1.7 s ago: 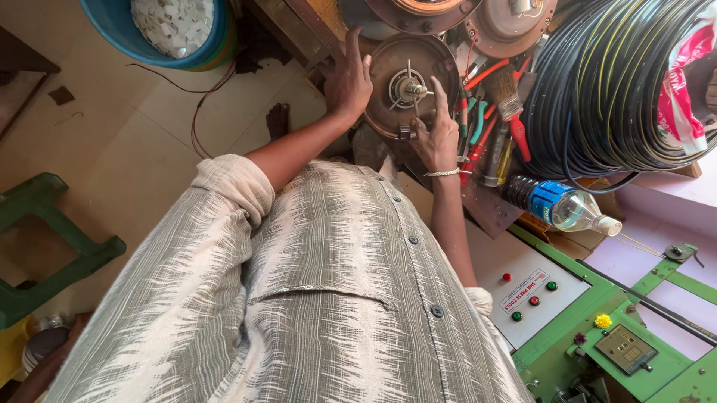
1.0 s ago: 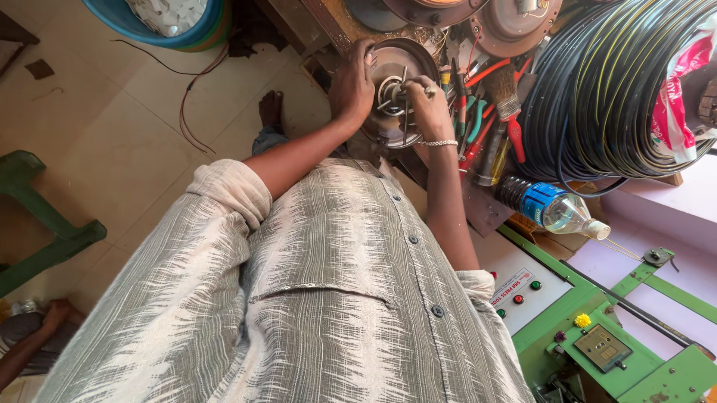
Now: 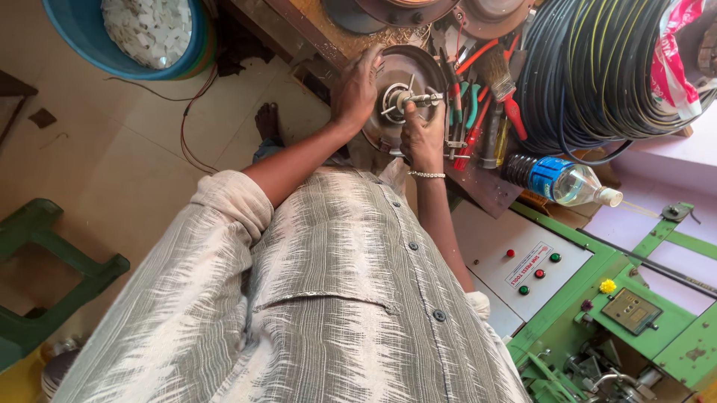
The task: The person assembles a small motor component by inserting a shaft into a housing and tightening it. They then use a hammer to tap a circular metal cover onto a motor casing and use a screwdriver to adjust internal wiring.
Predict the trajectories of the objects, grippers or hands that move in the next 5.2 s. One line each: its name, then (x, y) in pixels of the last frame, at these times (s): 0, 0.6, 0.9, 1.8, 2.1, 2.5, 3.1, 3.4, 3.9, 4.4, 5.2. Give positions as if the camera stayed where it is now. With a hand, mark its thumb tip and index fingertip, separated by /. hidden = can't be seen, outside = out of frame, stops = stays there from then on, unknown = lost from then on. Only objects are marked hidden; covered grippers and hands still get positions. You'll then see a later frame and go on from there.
round maroon metal motor cover: (402, 98) (396, 115) (395, 117) (430, 121) (397, 137) (459, 112) (448, 105) (447, 115) (426, 126) (454, 104) (466, 93)
threaded steel bearing puller: (412, 101) (408, 118) (407, 124) (441, 136) (411, 145) (471, 126) (456, 127) (459, 134) (442, 136) (468, 115) (479, 103)
large steel ball bearing: (397, 103) (391, 118) (391, 118) (426, 124) (393, 134) (454, 113) (444, 109) (446, 117) (428, 124) (450, 104) (461, 93)
left hand: (376, 61)/(378, 39) (376, 75)/(378, 53) (378, 79)/(384, 62) (428, 74)/(453, 58) (436, 95)/(449, 91) (446, 84)/(447, 51) (480, 82)/(490, 50) (490, 80)/(494, 63) (476, 96)/(484, 94) (443, 79)/(451, 45) (443, 74)/(443, 39)
right hand: (409, 103)/(421, 93) (398, 143)/(426, 112) (398, 135)/(427, 94) (448, 128)/(440, 107) (425, 135)/(420, 120) (483, 115)/(466, 99) (467, 118)/(469, 96) (465, 129)/(465, 110) (445, 133)/(441, 114) (479, 107)/(469, 93) (489, 96)/(474, 91)

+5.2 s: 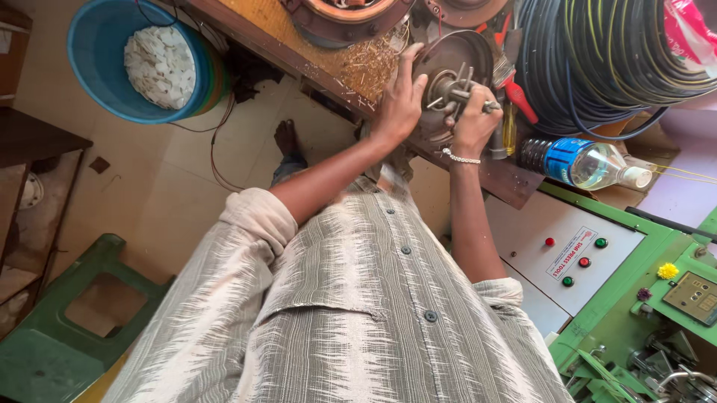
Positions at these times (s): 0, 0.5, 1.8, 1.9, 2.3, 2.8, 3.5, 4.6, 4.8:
round maroon metal motor cover: (450, 90) (426, 109) (448, 86) (442, 102) (448, 100) (444, 106) (448, 95) (419, 76) (420, 72)
threaded steel bearing puller: (466, 97) (434, 114) (458, 98) (453, 110) (463, 105) (454, 113) (459, 102) (473, 118) (473, 119)
large steel ball bearing: (444, 91) (421, 113) (441, 90) (435, 106) (441, 101) (437, 108) (441, 97) (383, 75) (383, 75)
left hand: (423, 74)/(417, 41) (440, 53)/(449, 40) (415, 71)/(425, 39) (424, 66)/(443, 39) (427, 81)/(419, 41) (445, 54)/(463, 37) (421, 72)/(420, 43) (382, 57)/(377, 38) (388, 64)/(371, 35)
right hand: (475, 89)/(460, 86) (436, 108)/(431, 102) (466, 85)/(458, 91) (455, 98)/(451, 102) (473, 91)/(460, 94) (461, 108)/(454, 105) (463, 94)/(454, 90) (504, 119)/(482, 118) (498, 118)/(478, 122)

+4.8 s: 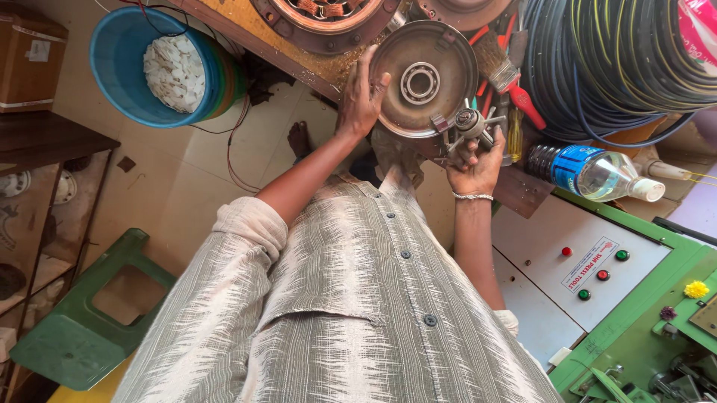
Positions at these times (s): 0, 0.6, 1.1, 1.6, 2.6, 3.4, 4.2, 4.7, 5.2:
round maroon metal motor cover: (422, 79) (422, 172) stops
threaded steel bearing puller: (475, 128) (437, 128) (413, 130) (419, 144) (341, 305) (401, 353) (409, 336) (404, 289) (371, 300)
left hand: (387, 73)/(371, 45) (396, 121)/(388, 85) (387, 157)/(384, 104) (403, 203)/(362, 145) outside/(271, 315) (274, 382)/(305, 280) (351, 399)/(336, 297) (324, 277)/(361, 237) (285, 353)/(273, 273)
right hand: (502, 126)/(479, 130) (467, 117)/(439, 120) (448, 111)/(414, 119) (448, 133)/(415, 135) (370, 331)/(350, 296) (444, 357)/(405, 327) (445, 296)/(413, 283) (434, 295)/(401, 280) (393, 269)/(368, 257)

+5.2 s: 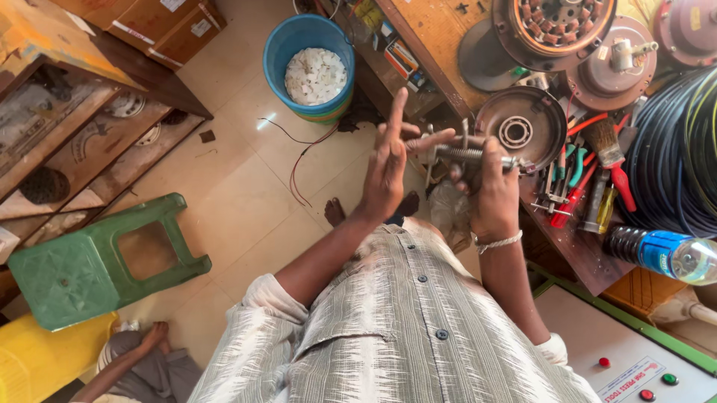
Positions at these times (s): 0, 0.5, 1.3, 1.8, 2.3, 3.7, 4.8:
threaded steel bearing puller: (470, 156) (427, 139) (273, 25) (196, 77) (46, 56) (282, 132) hidden
large steel ball bearing: (515, 132) (515, 132) (515, 132) (515, 132) (515, 132) (515, 132) (501, 9)
left hand: (397, 147)/(399, 94) (350, 111)/(391, 94) (226, 25)/outside (192, 85)/(182, 50) (53, 69)/(61, 62) (143, 71)/(152, 73) (482, 19)/(526, 8)
right hand: (493, 142)/(464, 143) (454, 126)/(429, 126) (304, 33)/(299, 43) (212, 89)/(209, 80) (29, 36)/(30, 28) (281, 124)/(283, 118) (391, 240)/(389, 236)

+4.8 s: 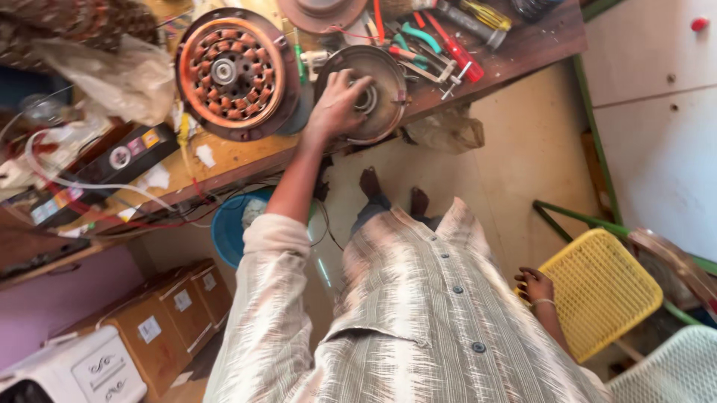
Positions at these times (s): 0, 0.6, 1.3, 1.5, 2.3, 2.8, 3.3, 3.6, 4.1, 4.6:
round maroon metal motor cover: (362, 95) (362, 95) (362, 95) (362, 95) (382, 116) (378, 111) (340, 146) (314, 147) (283, 90) (276, 80)
large steel ball bearing: (361, 97) (521, 160) (590, 59) (543, 60) stops
left hand: (362, 118)/(372, 77) (496, 189)/(531, 147) (423, 160)/(415, 149) (388, 167)/(381, 148) (365, 143)/(358, 125) (255, 124)/(270, 116) (240, 151)/(250, 152) (219, 157)/(224, 141) (212, 70)/(211, 60) (200, 54)/(212, 55)
right hand: (520, 262)/(514, 258) (544, 156)/(504, 140) (564, 70)/(611, 40) (573, 84)/(593, 69) (461, 126)/(461, 110) (419, 129)/(418, 123) (363, 159)/(379, 135) (336, 158)/(352, 130) (288, 119)/(326, 66) (280, 85)/(320, 26)

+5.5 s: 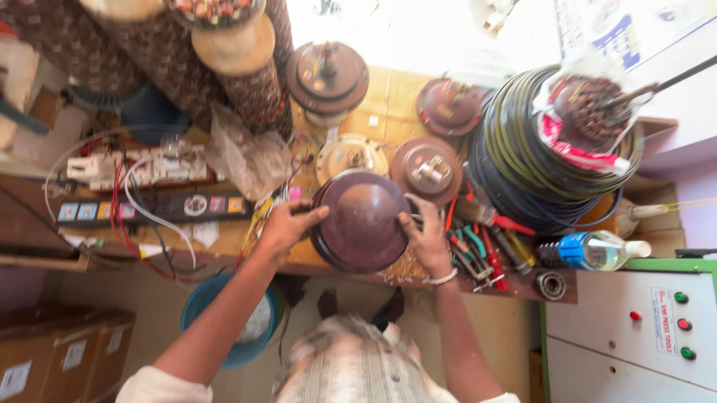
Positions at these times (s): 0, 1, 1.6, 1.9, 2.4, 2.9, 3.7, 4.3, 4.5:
round maroon metal motor cover: (361, 221) (366, 211) (366, 208) (366, 206) (363, 206) (373, 207) (378, 203) (353, 210) (347, 211)
left hand: (325, 210)/(323, 209) (323, 209)/(322, 209) (324, 207)/(323, 207) (327, 205)/(326, 204) (325, 204)/(323, 204) (329, 201)/(327, 206) (325, 208)/(321, 214) (307, 213)/(309, 222) (300, 213)/(302, 224)
right hand: (402, 214)/(412, 190) (408, 192)/(408, 175) (393, 191)/(394, 173) (351, 221)/(363, 180) (346, 210)/(350, 175) (361, 213)/(357, 185) (370, 217)/(368, 195) (500, 252)/(508, 236) (505, 254)/(509, 238)

